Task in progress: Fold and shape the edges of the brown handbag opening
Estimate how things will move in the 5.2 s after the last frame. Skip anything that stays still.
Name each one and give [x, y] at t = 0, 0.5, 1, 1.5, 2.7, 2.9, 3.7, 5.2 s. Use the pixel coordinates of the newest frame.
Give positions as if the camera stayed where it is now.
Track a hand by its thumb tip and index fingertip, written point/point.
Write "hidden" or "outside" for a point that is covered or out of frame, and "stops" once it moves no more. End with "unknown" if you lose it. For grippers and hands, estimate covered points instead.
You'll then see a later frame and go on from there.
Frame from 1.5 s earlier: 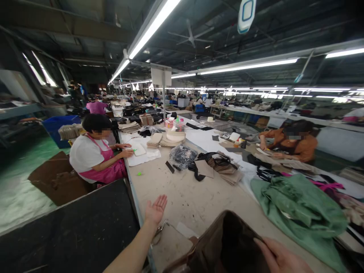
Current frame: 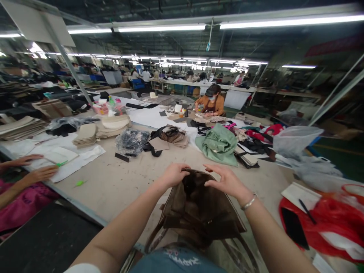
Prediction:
brown handbag: [200, 210] [198, 208] [200, 207] [200, 207] [202, 205] [203, 206] [207, 204] [215, 209]
left hand: [188, 173]/[191, 170] [191, 173]/[192, 171] [192, 173]/[193, 172] [192, 171]/[193, 172] [195, 169]/[193, 172] [196, 169]/[193, 171] [195, 169]/[194, 173] [201, 178]/[205, 178]
right hand: [206, 181]/[203, 165] [200, 174]/[196, 171] [200, 173]/[199, 174] [201, 171]/[203, 174] [201, 169]/[204, 172] [202, 171]/[206, 173] [217, 183]/[216, 183] [216, 179]/[213, 183]

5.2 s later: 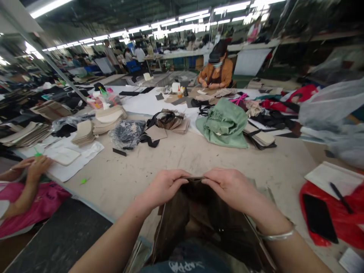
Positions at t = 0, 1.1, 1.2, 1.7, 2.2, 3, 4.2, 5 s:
brown handbag: [202, 224] [204, 223] [205, 221] [206, 221] [206, 219] [204, 218] [209, 210] [207, 214]
left hand: [186, 180]/[193, 179] [196, 178]/[196, 174] [195, 176]/[196, 174] [194, 174]/[194, 177] [194, 171]/[193, 174] [193, 170]/[193, 172] [196, 167]/[198, 166] [198, 168]/[195, 169]
right hand: [206, 180]/[204, 184] [209, 175]/[210, 180] [209, 174]/[211, 180] [208, 175]/[210, 180] [209, 174]/[211, 180] [201, 173]/[203, 172] [207, 166]/[210, 172] [203, 168]/[210, 174]

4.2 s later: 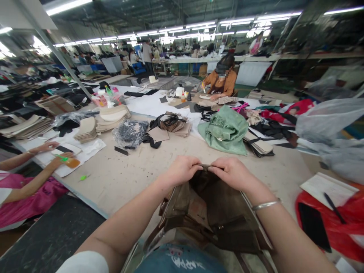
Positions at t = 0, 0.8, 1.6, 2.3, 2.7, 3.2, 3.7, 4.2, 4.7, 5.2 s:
brown handbag: [212, 209] [209, 213] [210, 213] [208, 214] [205, 213] [214, 212] [219, 207] [222, 207] [219, 206] [218, 207]
left hand: [200, 167]/[202, 167] [202, 169]/[199, 170] [202, 168]/[200, 169] [201, 169]/[200, 168] [203, 175]/[204, 168] [203, 167]/[206, 166] [206, 164]/[208, 165] [208, 162]/[208, 165] [207, 163]/[207, 165] [206, 165]/[211, 163]
right hand: [210, 167]/[213, 173] [207, 169]/[213, 175] [205, 167]/[204, 170] [209, 170]/[207, 173] [211, 171]/[209, 175] [213, 170]/[207, 170] [219, 168]/[213, 169] [220, 167]/[214, 167] [219, 165]/[214, 168] [219, 163]/[217, 168]

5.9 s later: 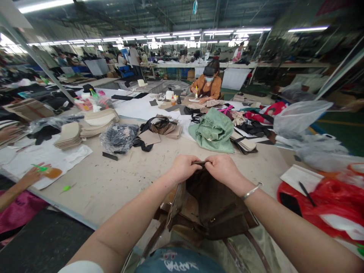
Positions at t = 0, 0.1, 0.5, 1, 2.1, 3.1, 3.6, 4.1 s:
brown handbag: [208, 205] [210, 205] [211, 203] [211, 203] [210, 203] [211, 202] [207, 262] outside
left hand: [200, 167]/[202, 165] [201, 166]/[202, 164] [195, 164]/[197, 164] [195, 164]/[198, 164] [196, 167]/[199, 163] [195, 162]/[197, 165] [181, 201]/[183, 203] [175, 233]/[177, 235]
right hand: [208, 163]/[207, 167] [208, 162]/[207, 167] [210, 170]/[198, 165] [208, 165]/[208, 172] [200, 165]/[201, 169] [209, 175]/[201, 163] [210, 223]/[202, 221] unknown

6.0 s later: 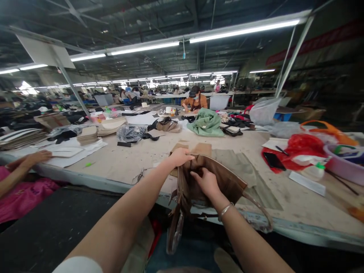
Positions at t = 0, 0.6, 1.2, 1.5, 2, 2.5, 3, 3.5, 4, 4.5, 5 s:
brown handbag: [206, 187] [206, 183] [207, 183] [208, 182] [207, 182] [208, 181] [206, 181] [206, 181] [207, 182] [207, 179] [204, 171]
left hand: [195, 157]/[190, 161] [190, 158]/[186, 162] [190, 160]/[187, 163] [190, 160]/[186, 163] [188, 161]/[185, 163] [191, 157]/[187, 163] [189, 159]/[186, 164] [190, 159]/[187, 164] [188, 159]/[189, 162] stops
right hand: [194, 172]/[199, 171] [188, 169]/[192, 166] [192, 165]/[195, 162] [192, 164]/[193, 161] [193, 162]/[196, 162] [194, 165]/[194, 166] [195, 158]/[193, 150] [194, 158]/[190, 157] [193, 158]/[191, 159] [197, 160]/[192, 154] [196, 157]/[191, 157]

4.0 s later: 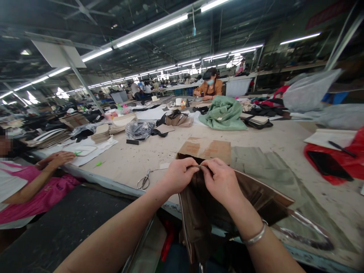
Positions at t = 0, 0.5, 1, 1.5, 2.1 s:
brown handbag: [225, 208] [225, 204] [221, 190] [223, 197] [226, 205]
left hand: [197, 169]/[199, 173] [197, 169]/[199, 172] [196, 170]/[199, 172] [195, 178]/[202, 167] [199, 169]/[202, 170]

